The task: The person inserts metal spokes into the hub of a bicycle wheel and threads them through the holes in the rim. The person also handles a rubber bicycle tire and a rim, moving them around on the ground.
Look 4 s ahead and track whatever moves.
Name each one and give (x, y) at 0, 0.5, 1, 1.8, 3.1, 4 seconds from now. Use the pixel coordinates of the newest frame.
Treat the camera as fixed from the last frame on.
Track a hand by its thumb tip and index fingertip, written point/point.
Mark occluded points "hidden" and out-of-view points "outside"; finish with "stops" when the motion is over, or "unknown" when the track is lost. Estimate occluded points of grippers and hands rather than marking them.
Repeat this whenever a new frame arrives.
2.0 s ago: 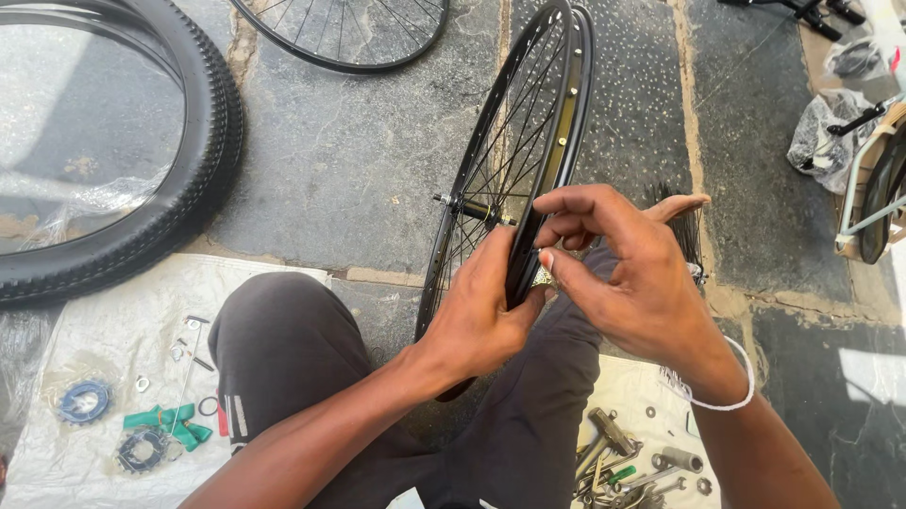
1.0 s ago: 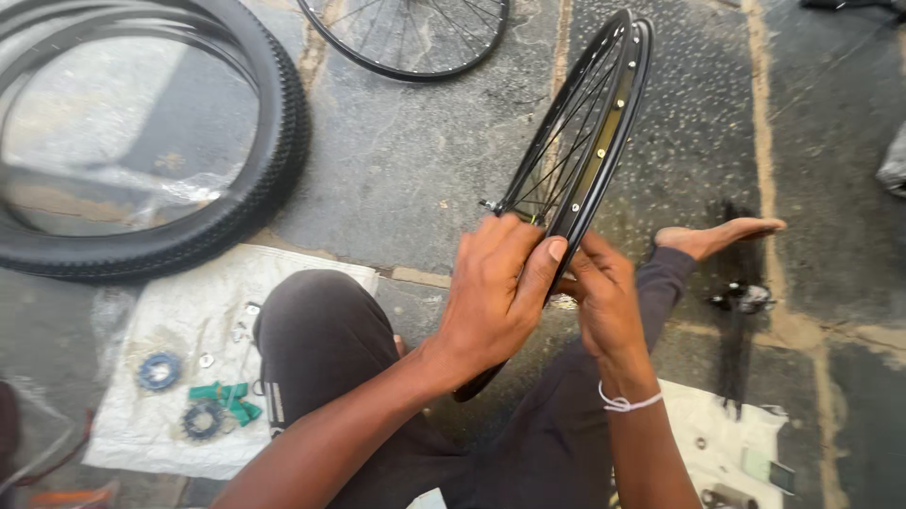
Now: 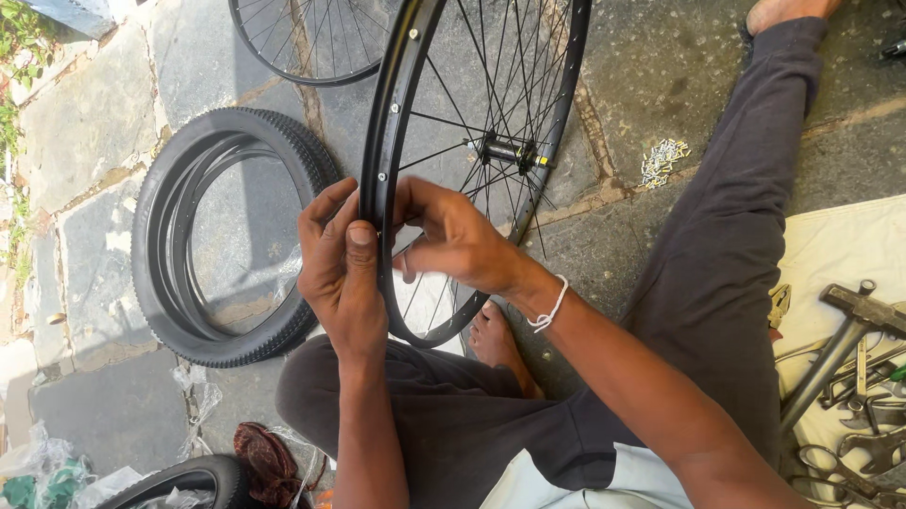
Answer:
black spoked bicycle wheel: (495, 147) (495, 145) (488, 148) (493, 146) (491, 106) (483, 111)
left hand: (364, 229)/(365, 193) (365, 226)/(372, 190) (368, 221)/(370, 184) (367, 224)/(369, 187) (454, 217)/(407, 164) (517, 246)/(478, 225)
right hand: (398, 233)/(384, 222) (393, 209)/(386, 196) (402, 218)/(377, 208) (403, 200)/(383, 221) (563, 105)/(562, 71) (633, 176)/(648, 167)

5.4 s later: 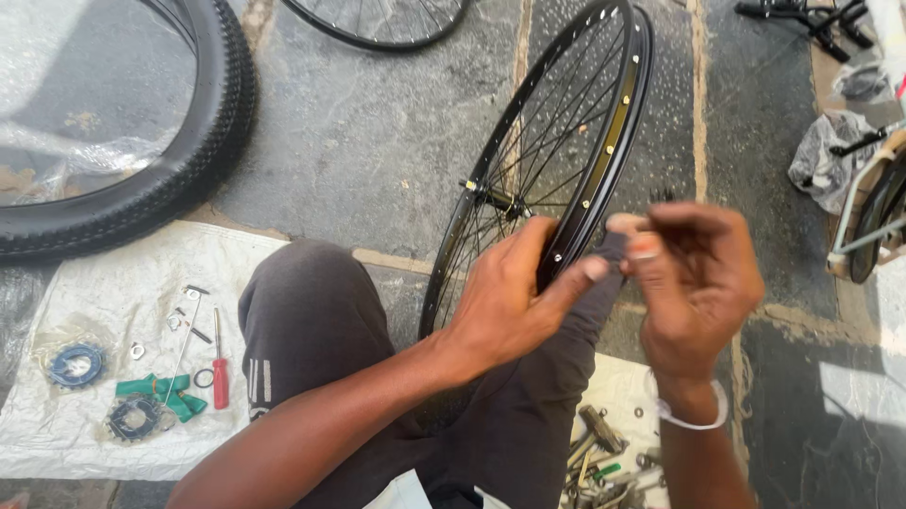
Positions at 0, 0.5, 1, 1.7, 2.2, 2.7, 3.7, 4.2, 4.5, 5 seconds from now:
black spoked bicycle wheel: (512, 201) (526, 188) (525, 200) (521, 202) (518, 200) (520, 200) (524, 196) (521, 197) (528, 199) (525, 187)
left hand: (575, 263)/(562, 237) (504, 232)/(504, 184) (478, 229)/(480, 186) (479, 227)/(481, 183) (449, 260)/(430, 266) (515, 305)/(498, 241) (500, 287)/(480, 226) (492, 282)/(469, 225) (506, 281)/(487, 210) (496, 298)/(482, 250)
right hand: (627, 241)/(650, 215) (496, 236)/(480, 206) (466, 237)/(444, 201) (464, 247)/(462, 206) (527, 232)/(533, 219) (488, 271)/(499, 246) (450, 250)/(453, 263) (456, 239)/(451, 258) (468, 264)/(462, 252) (538, 251)/(546, 246)

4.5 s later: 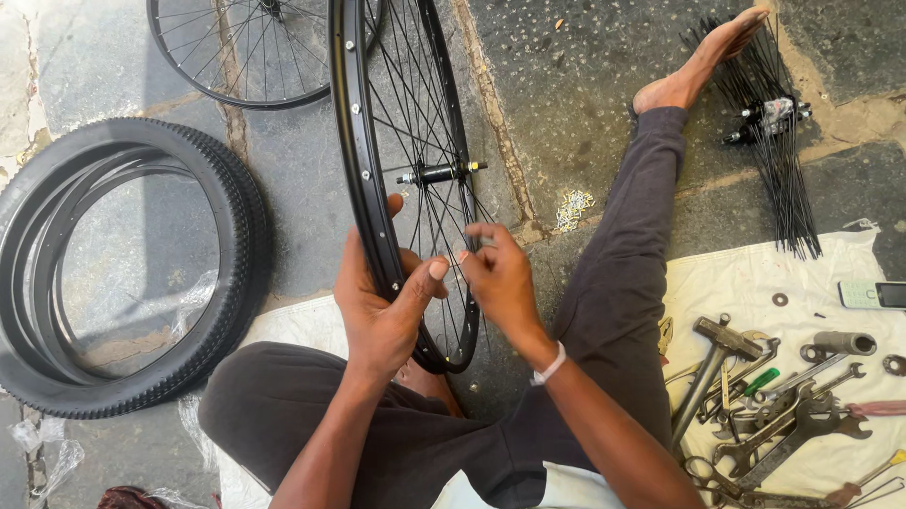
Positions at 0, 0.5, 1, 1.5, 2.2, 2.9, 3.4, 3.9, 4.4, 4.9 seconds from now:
black spoked bicycle wheel: (428, 174) (416, 165) (414, 179) (420, 184) (406, 201) (416, 193) (411, 194) (412, 193) (399, 184) (434, 155)
left hand: (445, 264)/(400, 206) (443, 285)/(400, 249) (448, 319)/(404, 294) (496, 269)/(456, 243) (496, 250)/(460, 231) (398, 231)/(381, 182) (385, 236)/(377, 188) (386, 239)/(376, 190) (378, 220)/(347, 170) (460, 237)/(427, 200)
right hand: (460, 246)/(457, 235) (563, 184)/(570, 173) (606, 210)/(611, 209) (592, 129)/(572, 128) (454, 234)/(420, 194) (453, 225)/(430, 207) (434, 226)/(413, 222) (437, 220)/(410, 217) (437, 232)/(419, 183) (457, 198)/(452, 167)

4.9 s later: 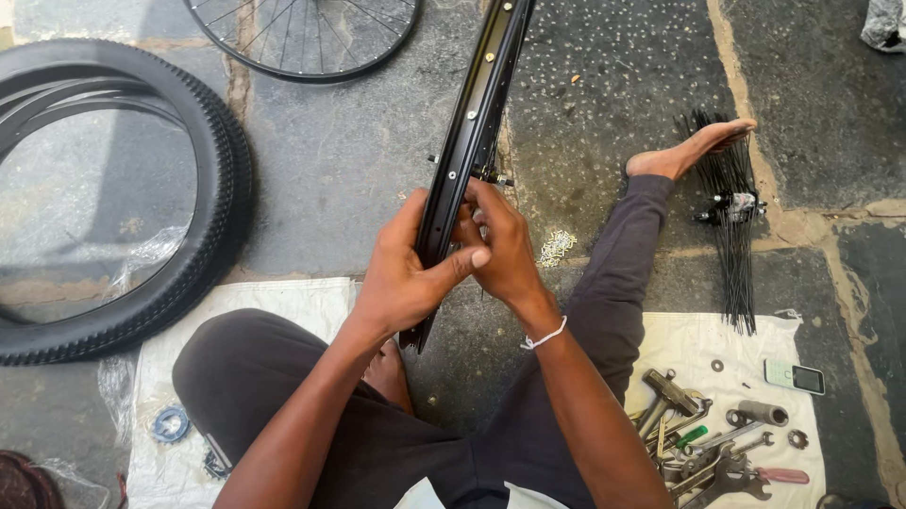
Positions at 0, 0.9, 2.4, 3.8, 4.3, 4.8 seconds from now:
black spoked bicycle wheel: (464, 167) (438, 181) (449, 206) (425, 206) (440, 199) (457, 173)
left hand: (481, 249)/(454, 208) (463, 332)/(429, 314) (522, 281)/(502, 254) (390, 233)/(386, 190) (384, 237)/(385, 191) (450, 243)/(407, 212)
right hand: (470, 212)/(472, 182) (570, 259)/(575, 255) (504, 267)/(497, 211) (420, 237)/(390, 212) (410, 222)/(384, 217) (467, 225)/(468, 229)

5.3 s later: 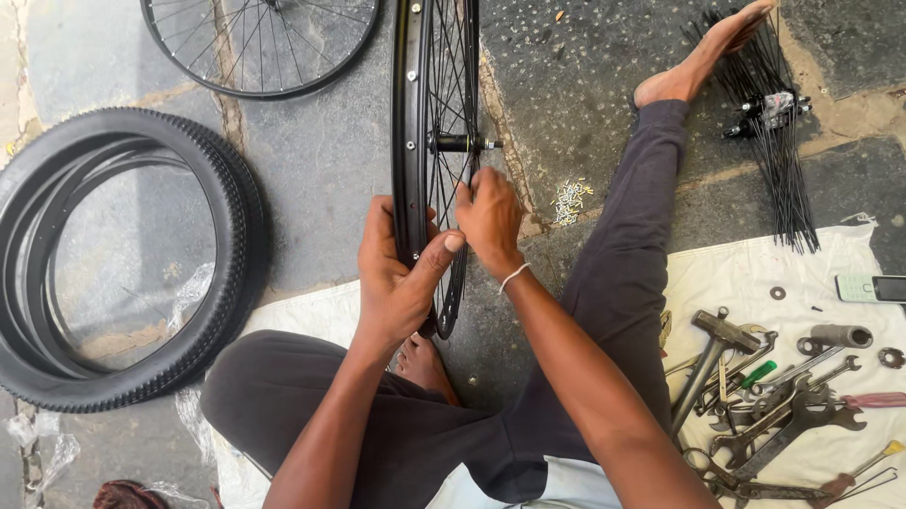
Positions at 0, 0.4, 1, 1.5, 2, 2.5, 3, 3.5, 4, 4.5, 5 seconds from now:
black spoked bicycle wheel: (444, 143) (446, 144) (419, 146) (433, 154) (416, 173) (409, 182) (428, 157) (419, 172) (413, 176) (403, 159) (413, 100)
left hand: (458, 239)/(424, 220) (455, 239)/(430, 229) (447, 282)/(397, 275) (492, 300)/(452, 255) (506, 237)/(466, 228) (506, 226)/(473, 210) (413, 199)/(402, 160) (371, 209)/(372, 171) (368, 210)/(369, 175) (343, 166)/(356, 149) (419, 150)/(376, 118)
right hand: (462, 175)/(476, 176) (467, 205)/(475, 206) (601, 184)/(602, 180) (579, 154)/(581, 152) (476, 223)/(459, 180) (479, 211)/(459, 162) (473, 185)/(448, 178) (399, 193)/(371, 209) (403, 188)/(383, 204) (415, 153)/(387, 175) (602, 207)/(609, 201)

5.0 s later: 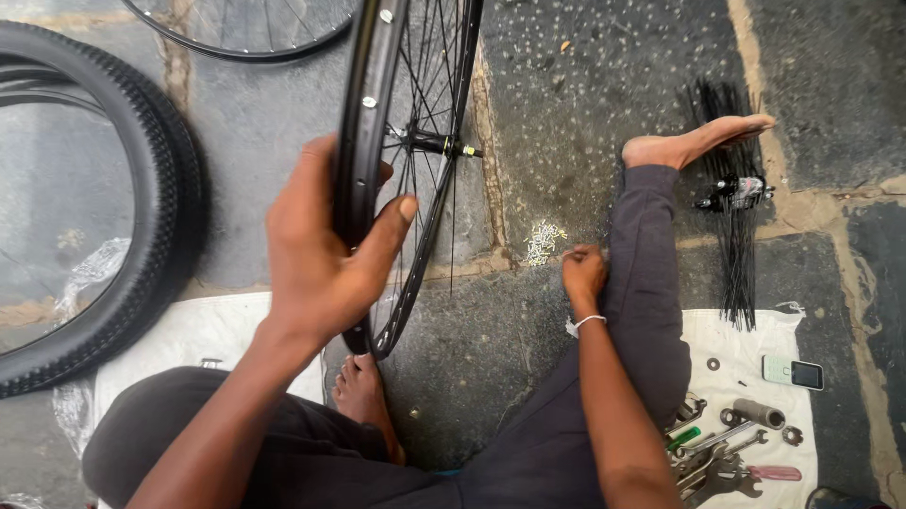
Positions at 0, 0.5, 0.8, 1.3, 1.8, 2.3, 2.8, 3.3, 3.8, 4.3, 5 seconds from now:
black spoked bicycle wheel: (418, 143) (428, 127) (414, 169) (421, 198) (417, 203) (424, 198) (413, 180) (410, 169) (404, 169) (401, 171) (431, 140)
small silver spoke nipple: hidden hidden hidden (482, 260) (473, 242) hidden hidden hidden hidden hidden hidden
left hand: (414, 203)/(369, 153) (446, 253)/(398, 220) (449, 284)/(415, 251) (505, 269)/(473, 235) (512, 267)/(479, 231) (505, 265)/(474, 236) (398, 187)/(395, 135) (367, 172)/(370, 120) (365, 171)/(365, 120) (372, 175)/(369, 129) (435, 201)/(428, 159)
right hand: (568, 246)/(576, 241) (553, 257)/(557, 255) (563, 216)/(564, 215) (487, 242)/(477, 170) (488, 243)/(462, 169) (496, 241)/(474, 147) (431, 198)/(400, 154) (399, 170)/(371, 140) (407, 155)/(371, 141) (392, 178)/(364, 150) (457, 200)/(441, 179)

